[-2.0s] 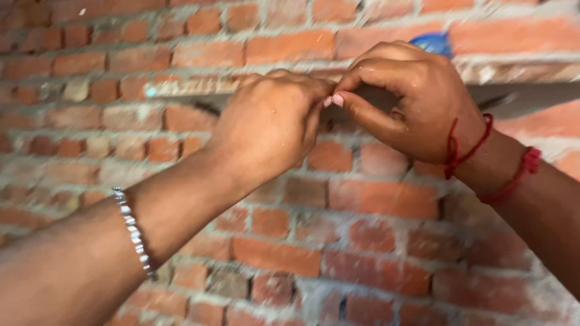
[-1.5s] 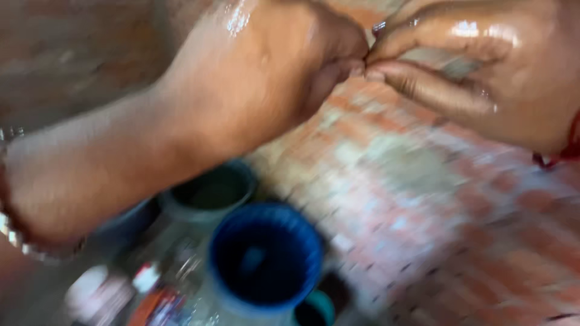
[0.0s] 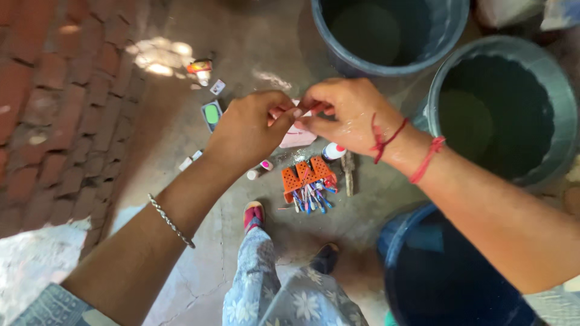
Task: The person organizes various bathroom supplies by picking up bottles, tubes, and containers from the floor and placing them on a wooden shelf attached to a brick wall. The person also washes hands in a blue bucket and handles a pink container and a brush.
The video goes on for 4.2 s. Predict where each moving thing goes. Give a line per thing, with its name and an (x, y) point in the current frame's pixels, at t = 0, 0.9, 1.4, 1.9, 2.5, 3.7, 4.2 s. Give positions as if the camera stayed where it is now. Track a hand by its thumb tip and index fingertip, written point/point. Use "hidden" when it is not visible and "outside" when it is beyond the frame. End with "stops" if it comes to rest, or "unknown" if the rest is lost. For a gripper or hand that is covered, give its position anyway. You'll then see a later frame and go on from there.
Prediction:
large pink plastic container: (295, 134) (295, 120) (289, 115) (353, 105) outside hidden hidden
left hand: (297, 116)/(291, 112) (287, 143)/(275, 129) (298, 119)/(293, 106) (343, 123)/(342, 66) unknown
right hand: (301, 127)/(304, 112) (280, 149)/(283, 133) (299, 119)/(300, 117) (368, 109)/(388, 76) unknown

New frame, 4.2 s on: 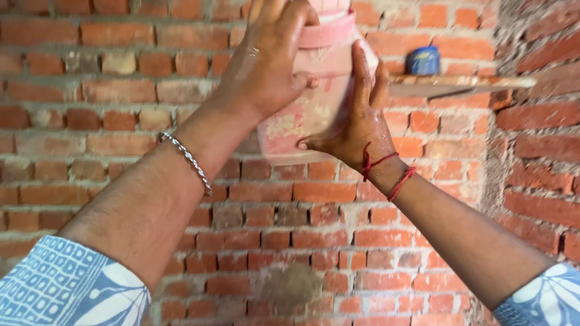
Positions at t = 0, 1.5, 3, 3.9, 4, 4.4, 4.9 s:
large pink plastic container: (310, 86) outside hidden hidden hidden hidden hidden
left hand: (313, 78)/(310, 27) (350, 10)/(340, 5) (294, 168)/(297, 166) outside unknown
right hand: (302, 148)/(363, 44) (360, 24)/(373, 5) (305, 181)/(305, 170) outside unknown

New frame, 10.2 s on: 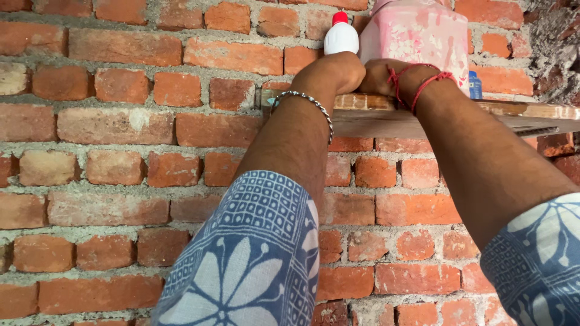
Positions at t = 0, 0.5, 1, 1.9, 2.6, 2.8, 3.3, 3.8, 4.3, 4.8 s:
white bottle with red cap: (342, 47) (341, 70) stops
left hand: (348, 71)/(341, 67) (357, 91)/(353, 84) (373, 219)/(367, 205) unknown
right hand: (382, 100)/(387, 95) (361, 96)/(362, 89) (358, 224)/(362, 207) unknown

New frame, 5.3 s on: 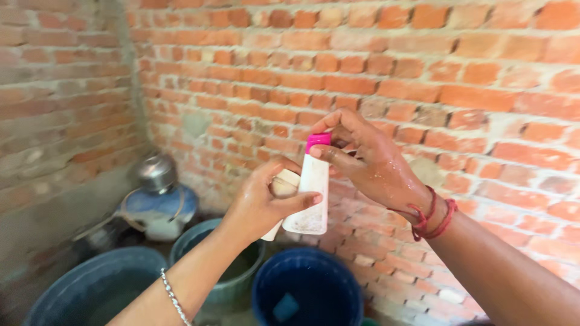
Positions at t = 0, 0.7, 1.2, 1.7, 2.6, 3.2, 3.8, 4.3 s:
white bottle with magenta cap: (310, 188) (430, 43) outside outside outside outside outside outside
small cream bottle: (280, 199) (387, 76) outside outside hidden hidden hidden hidden
left hand: (315, 197)/(300, 176) (432, 48)/(419, 41) outside outside outside outside outside outside
right hand: (317, 153)/(318, 132) (424, 97)/(450, 22) outside outside outside outside outside outside

